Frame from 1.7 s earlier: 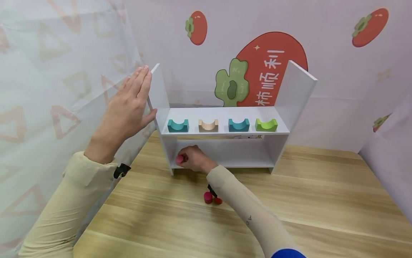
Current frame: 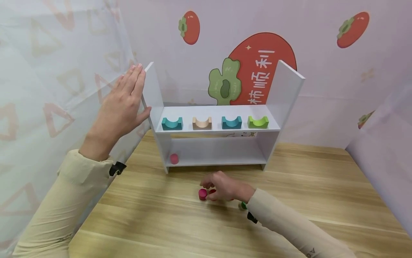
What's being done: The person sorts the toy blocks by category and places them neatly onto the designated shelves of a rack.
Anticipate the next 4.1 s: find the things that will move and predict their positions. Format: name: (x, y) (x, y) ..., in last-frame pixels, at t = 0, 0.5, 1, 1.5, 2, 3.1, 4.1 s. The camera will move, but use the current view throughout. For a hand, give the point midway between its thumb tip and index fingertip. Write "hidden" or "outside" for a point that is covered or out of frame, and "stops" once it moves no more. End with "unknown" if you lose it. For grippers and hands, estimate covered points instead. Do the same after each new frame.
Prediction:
magenta cylinder block: (202, 194) (203, 194) (202, 194) (201, 186) (198, 169) (191, 157) (191, 158)
right hand: (203, 193) (202, 197) (201, 197) (200, 188) (196, 172) (190, 160) (210, 178)

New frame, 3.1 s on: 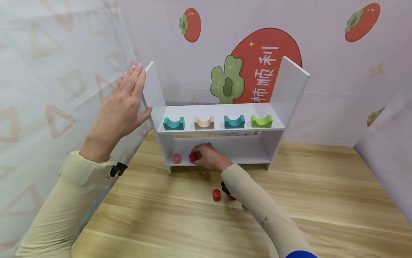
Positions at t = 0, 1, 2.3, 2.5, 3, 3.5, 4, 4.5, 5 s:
bright red cylinder block: (216, 194) (216, 194) (217, 190) (217, 184) (214, 167) (208, 159) stops
right hand: (192, 160) (212, 179) (217, 193) (217, 187) (213, 171) (208, 162) (207, 161) (207, 160) (218, 160)

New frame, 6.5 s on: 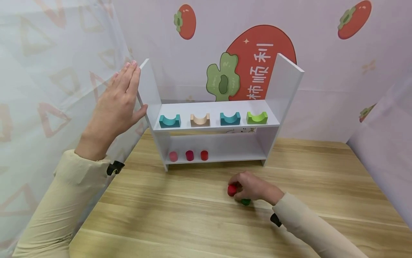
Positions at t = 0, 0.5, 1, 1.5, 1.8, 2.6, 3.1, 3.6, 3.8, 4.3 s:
dark red cylinder block: (232, 190) (231, 190) (230, 178) (223, 163) (220, 158) (220, 154) stops
right hand: (232, 194) (232, 193) (230, 181) (223, 166) (220, 161) (219, 157) (220, 155) (235, 163) (242, 172) (249, 193)

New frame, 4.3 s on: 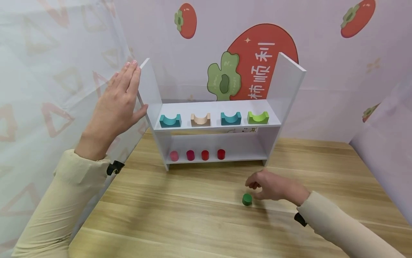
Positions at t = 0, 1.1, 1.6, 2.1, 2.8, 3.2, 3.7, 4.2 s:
green cylinder block: (247, 199) (246, 195) (245, 177) (242, 163) (239, 155) stops
right hand: (250, 193) (247, 198) (246, 180) (243, 166) (240, 157) (239, 156) (239, 155) (242, 153)

